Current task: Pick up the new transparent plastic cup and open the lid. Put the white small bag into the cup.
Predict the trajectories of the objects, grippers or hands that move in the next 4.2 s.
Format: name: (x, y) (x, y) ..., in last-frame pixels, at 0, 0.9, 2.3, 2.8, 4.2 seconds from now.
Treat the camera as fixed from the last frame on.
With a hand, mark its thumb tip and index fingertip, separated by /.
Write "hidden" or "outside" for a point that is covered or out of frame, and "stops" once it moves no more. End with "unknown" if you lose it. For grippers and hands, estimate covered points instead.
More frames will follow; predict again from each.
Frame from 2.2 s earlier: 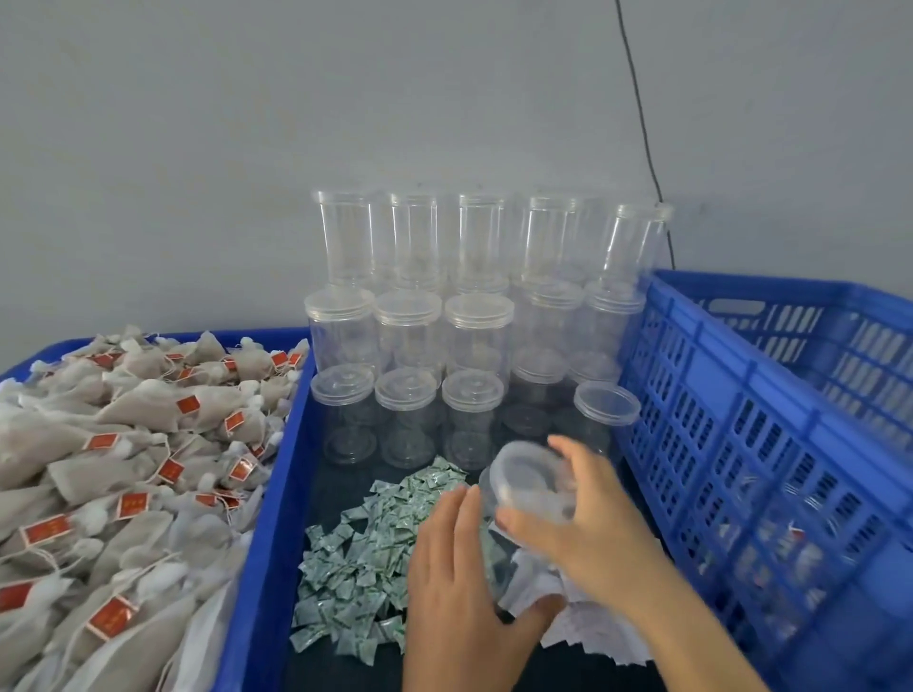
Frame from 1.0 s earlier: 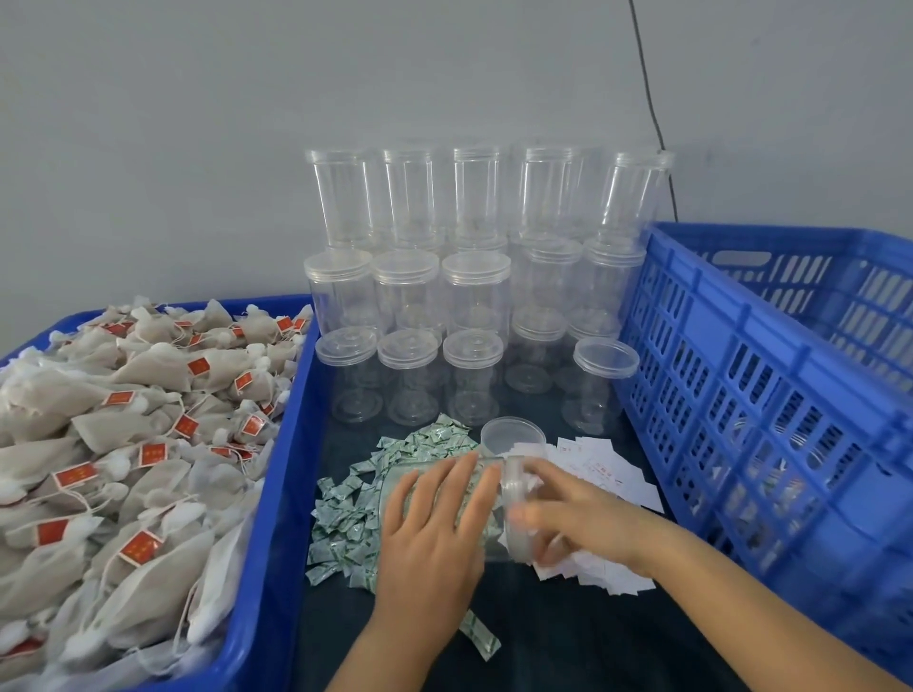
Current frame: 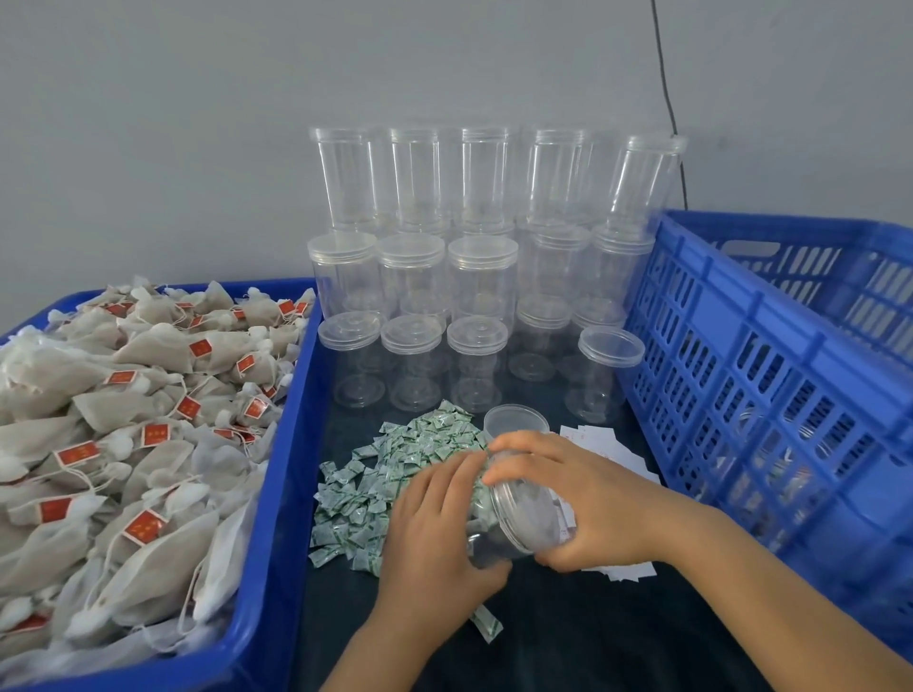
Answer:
clear plastic cup: (478, 514) (453, 500) (138, 468) (131, 477) (157, 475)
clear round plastic lid: (532, 505) (509, 416) hidden (422, 446) (422, 446)
left hand: (509, 557)/(493, 452) (496, 567)/(432, 440) (244, 499)/(74, 403) (233, 503)/(64, 419) (236, 507)/(95, 415)
right hand: (535, 551)/(479, 475) (483, 434)/(526, 421) (170, 395)/(172, 378) (109, 420)/(100, 409) (124, 448)/(112, 424)

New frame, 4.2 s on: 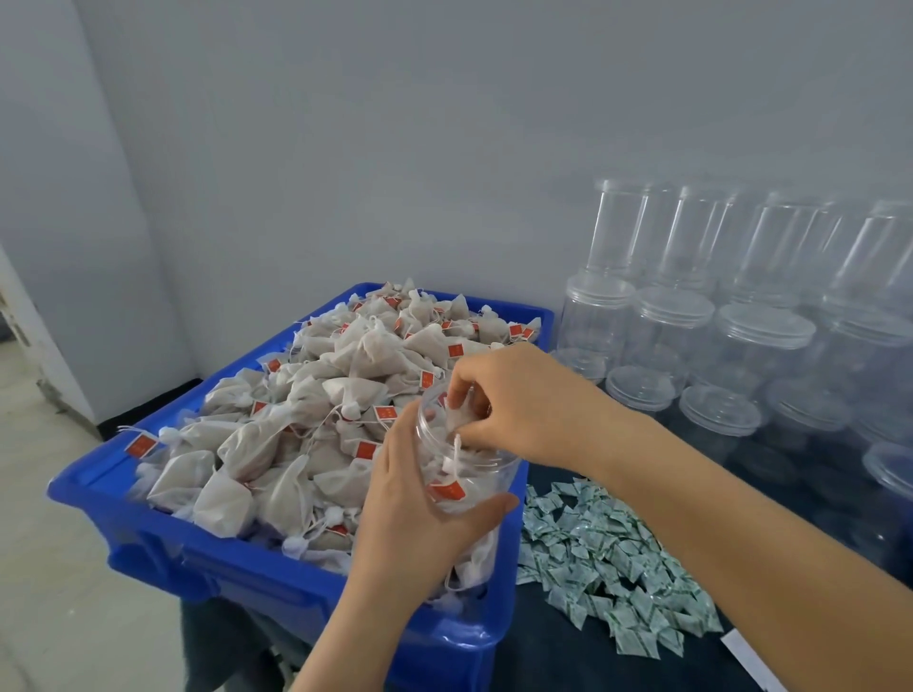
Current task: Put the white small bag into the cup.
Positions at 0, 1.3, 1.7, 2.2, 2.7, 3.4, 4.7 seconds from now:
small white bag with red tag: (456, 454) (453, 487) (450, 485) (453, 487) (450, 486) (451, 491) hidden
small white bag with red tag: hidden hidden hidden (394, 367) (388, 282) (456, 377) (463, 484)
right hand: (445, 426)/(438, 403) (423, 320)/(409, 315) (388, 378)/(359, 320) (394, 377)/(396, 354) (390, 300)/(409, 285) (459, 395)/(470, 378) (477, 430)/(459, 417)

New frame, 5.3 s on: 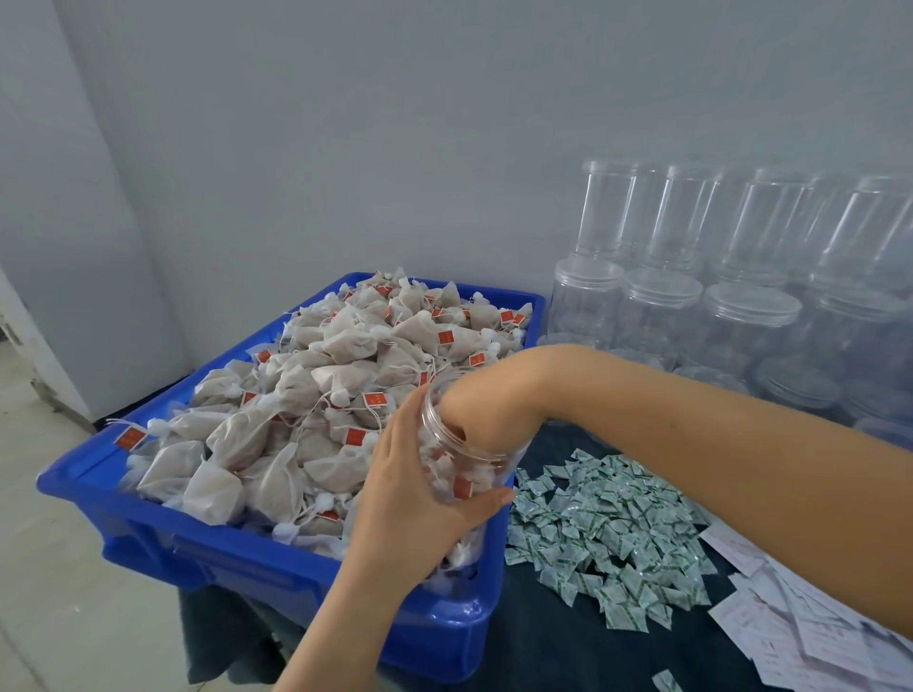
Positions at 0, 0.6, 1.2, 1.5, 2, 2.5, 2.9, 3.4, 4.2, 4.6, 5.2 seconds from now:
clear plastic cup: (468, 447) (460, 440) (458, 436) (458, 437) (458, 435) (455, 434) (454, 435) (448, 441) (461, 447) (461, 445) (460, 438)
small white bag with red tag: hidden hidden (401, 374) (405, 370) (428, 264) (419, 318) (438, 397) (437, 448) hidden hidden hidden
left hand: (516, 506)/(431, 374) (514, 501)/(435, 382) (509, 492)/(436, 380) (511, 494)/(429, 378) (513, 496)/(430, 378) (510, 488)/(429, 380) (509, 485)/(420, 378) (503, 482)/(425, 380) (511, 503)/(429, 380) stops
right hand: (460, 450)/(451, 448) (408, 297)/(406, 305) (402, 388)/(388, 357) (406, 374)/(402, 354) (427, 264)/(431, 257) (428, 335)/(430, 314) (452, 399)/(444, 391) (409, 406)/(404, 410) (447, 447)/(436, 451) (442, 430)/(443, 444) (469, 316)/(454, 322)

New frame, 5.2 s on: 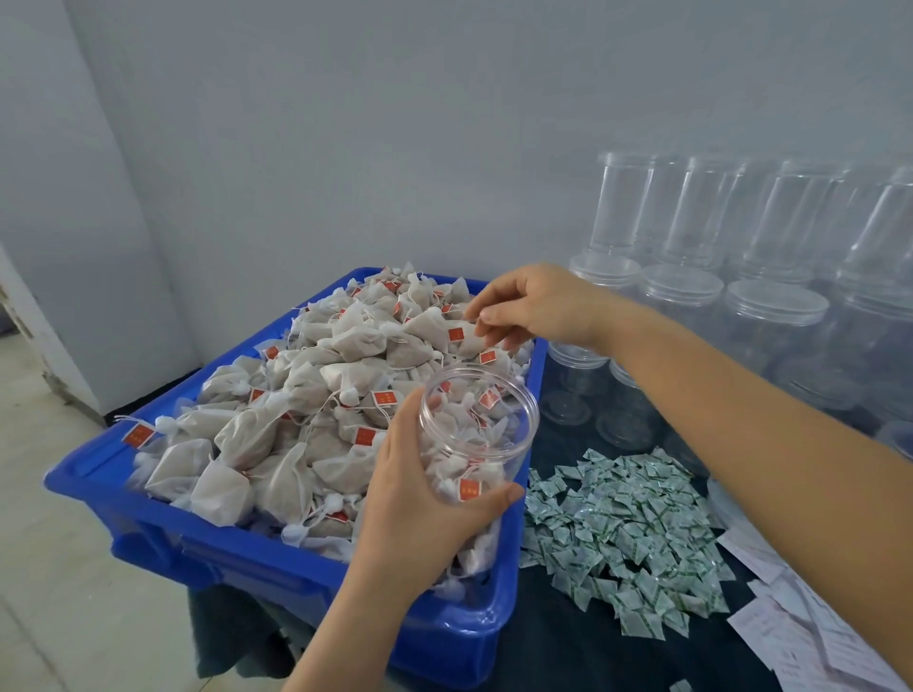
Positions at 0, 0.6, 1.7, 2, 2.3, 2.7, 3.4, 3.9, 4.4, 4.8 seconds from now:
small white bag with red tag: hidden hidden (481, 323) (476, 335) (473, 381) (449, 408) (465, 458) hidden hidden hidden
right hand: (482, 314)/(467, 320) (452, 413)/(461, 416) (489, 303)/(500, 308) (479, 312)/(495, 310) (475, 364)/(494, 355) (438, 386)/(448, 390) (470, 416)/(445, 452) (450, 423)/(454, 447) (459, 429)/(448, 456) (431, 334)/(404, 349)

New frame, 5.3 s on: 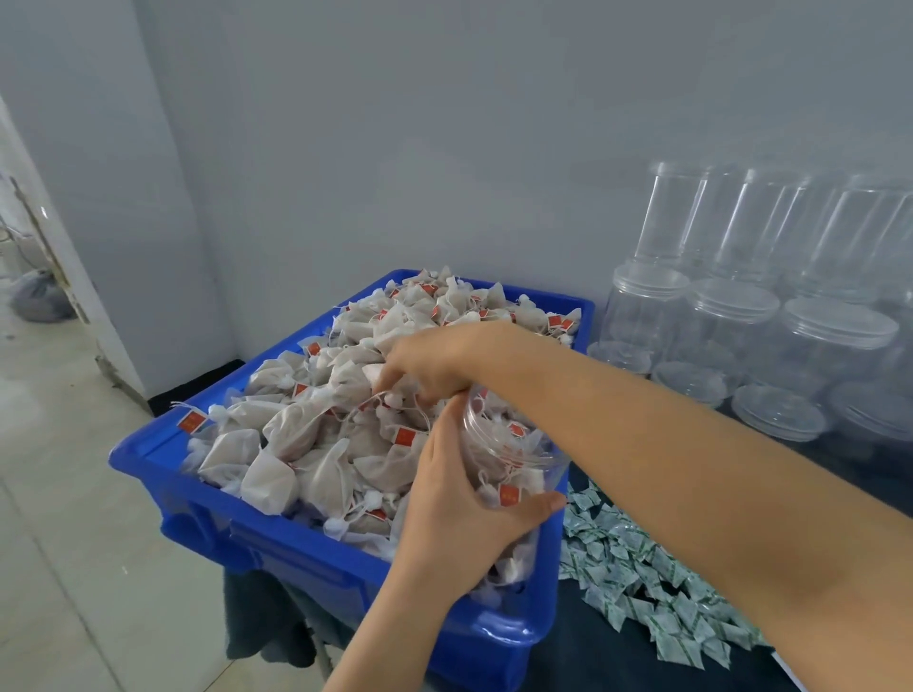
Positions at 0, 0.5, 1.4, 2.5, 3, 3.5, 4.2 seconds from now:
clear plastic cup: (509, 449) (521, 450) (521, 452) (519, 459) (521, 460) (526, 457) (771, 567)
small white bag with red tag: hidden (414, 367) (531, 389) (505, 471) (506, 478) (521, 461) (769, 582)
left hand: (574, 510)/(486, 381) (580, 517)/(493, 377) (579, 516)/(496, 387) (575, 516)/(502, 388) (577, 521)/(498, 388) (578, 520)/(507, 393) outside/(748, 502)
right hand: (424, 398)/(371, 385) (420, 351)/(412, 351) (523, 377)/(543, 364) (496, 434)/(480, 434) (519, 434)/(505, 465) (530, 406)/(508, 425) outside

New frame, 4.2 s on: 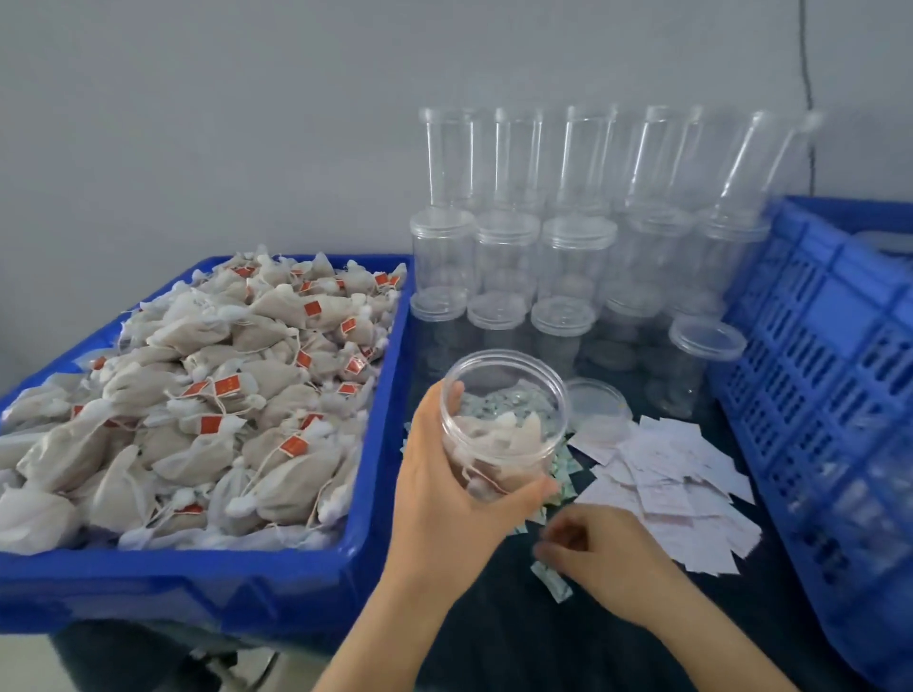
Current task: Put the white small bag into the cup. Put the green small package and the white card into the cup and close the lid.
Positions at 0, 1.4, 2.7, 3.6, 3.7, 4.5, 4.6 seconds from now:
clear plastic cup: (499, 428) (558, 522) (576, 519) (562, 521) stops
small green packet: (552, 579) (555, 523) (567, 527) (554, 526) (555, 526) hidden hidden
white card with red print: hidden hidden (648, 460) (592, 448) (570, 480) (559, 518) (556, 515)
left hand: (560, 501)/(477, 383) (612, 592)/(549, 466) (625, 596)/(565, 467) (615, 593)/(545, 467) (614, 590)/(550, 467) (614, 594)/(539, 467) (613, 593)/(539, 467)
right hand: (529, 549)/(541, 551) (544, 497)/(544, 508) (663, 449)/(669, 444) (592, 434)/(593, 436) (565, 461)/(571, 462) (562, 492)/(554, 494) (564, 482)/(559, 487)

